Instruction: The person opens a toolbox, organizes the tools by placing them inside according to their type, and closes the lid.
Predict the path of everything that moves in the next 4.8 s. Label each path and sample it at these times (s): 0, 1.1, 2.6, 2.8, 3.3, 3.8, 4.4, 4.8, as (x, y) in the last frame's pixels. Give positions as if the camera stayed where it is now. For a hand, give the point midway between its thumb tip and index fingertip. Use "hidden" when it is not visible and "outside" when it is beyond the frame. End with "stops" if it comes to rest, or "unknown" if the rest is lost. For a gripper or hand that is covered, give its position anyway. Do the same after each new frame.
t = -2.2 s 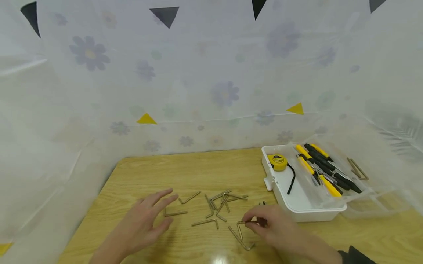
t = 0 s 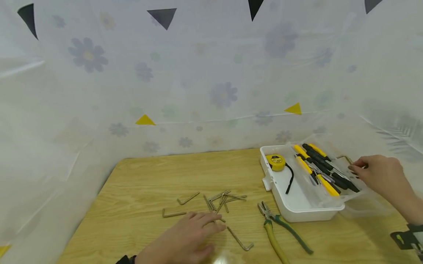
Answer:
metal hex key: (346, 158) (332, 148) (332, 148) (332, 148) (332, 148) (332, 148) hidden hidden
long metal hex key: (238, 240) (238, 240) (248, 228) (250, 222) (291, 181) (345, 162) (342, 160) (341, 159)
left hand: (221, 237) (185, 219) (185, 222) (186, 222) (195, 226) (210, 237) stops
right hand: (355, 170) (272, 191) (257, 237) (261, 228) (303, 192) (353, 169) (350, 165) (348, 163)

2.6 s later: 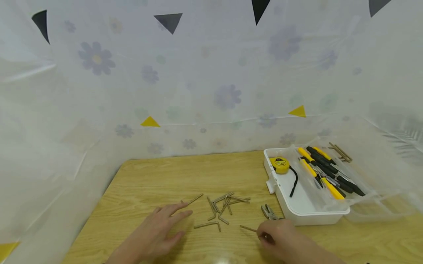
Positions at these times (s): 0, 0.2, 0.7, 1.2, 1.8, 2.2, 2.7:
long metal hex key: (252, 230) (253, 223) (295, 183) (350, 164) (347, 162) (346, 161) hidden
left hand: (189, 223) (190, 223) (199, 227) (214, 239) stops
right hand: (261, 239) (265, 230) (307, 194) (359, 172) (355, 167) (353, 166) unknown

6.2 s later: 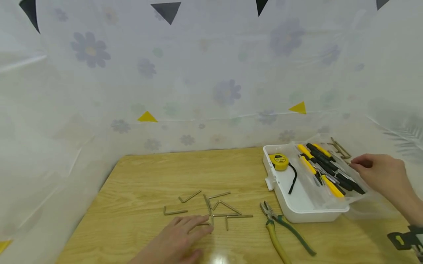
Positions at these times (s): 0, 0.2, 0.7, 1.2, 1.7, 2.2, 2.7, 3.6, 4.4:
metal hex key: (237, 216) (237, 216) (237, 216) (237, 216) (236, 220) (240, 219) (239, 222) (248, 207) (341, 162)
left hand: (210, 240) (209, 239) (199, 233) (190, 228) (190, 230) (190, 230) (190, 231) (192, 231) (219, 239)
right hand: (354, 166) (349, 164) (331, 160) (249, 211) (248, 223) (251, 218) (246, 227) (263, 217) (352, 170)

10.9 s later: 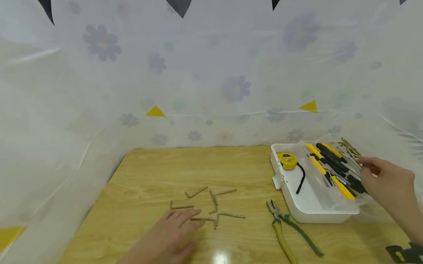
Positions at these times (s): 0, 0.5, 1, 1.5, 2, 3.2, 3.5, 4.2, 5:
metal hex key: (229, 214) (229, 214) (230, 218) (242, 215) (245, 223) (299, 181) (334, 168) (364, 168) (366, 170)
left hand: (202, 233) (198, 230) (197, 230) (198, 232) (200, 232) (213, 232) (218, 236) (221, 241) (205, 231)
right hand: (361, 164) (256, 213) (246, 228) (254, 221) (256, 224) (314, 195) (349, 179) (382, 177) (376, 171)

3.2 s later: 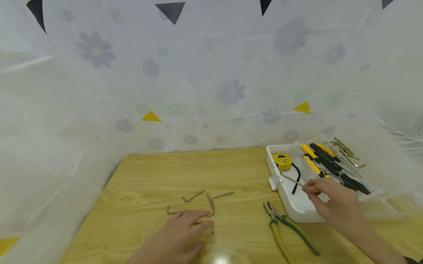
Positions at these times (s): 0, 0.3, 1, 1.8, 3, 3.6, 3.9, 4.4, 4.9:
metal hex key: (293, 180) (327, 167) (357, 167) stops
metal hex key: (221, 195) (221, 195) (221, 195) (221, 195) (218, 198) (231, 210) (232, 207) (234, 217) (235, 220)
left hand: (210, 235) (215, 239) (218, 244) (202, 234) (190, 231) (193, 232) stops
right hand: (308, 194) (342, 178) (374, 174) (368, 169) (231, 204) (242, 212) (244, 206) (243, 216) (249, 225)

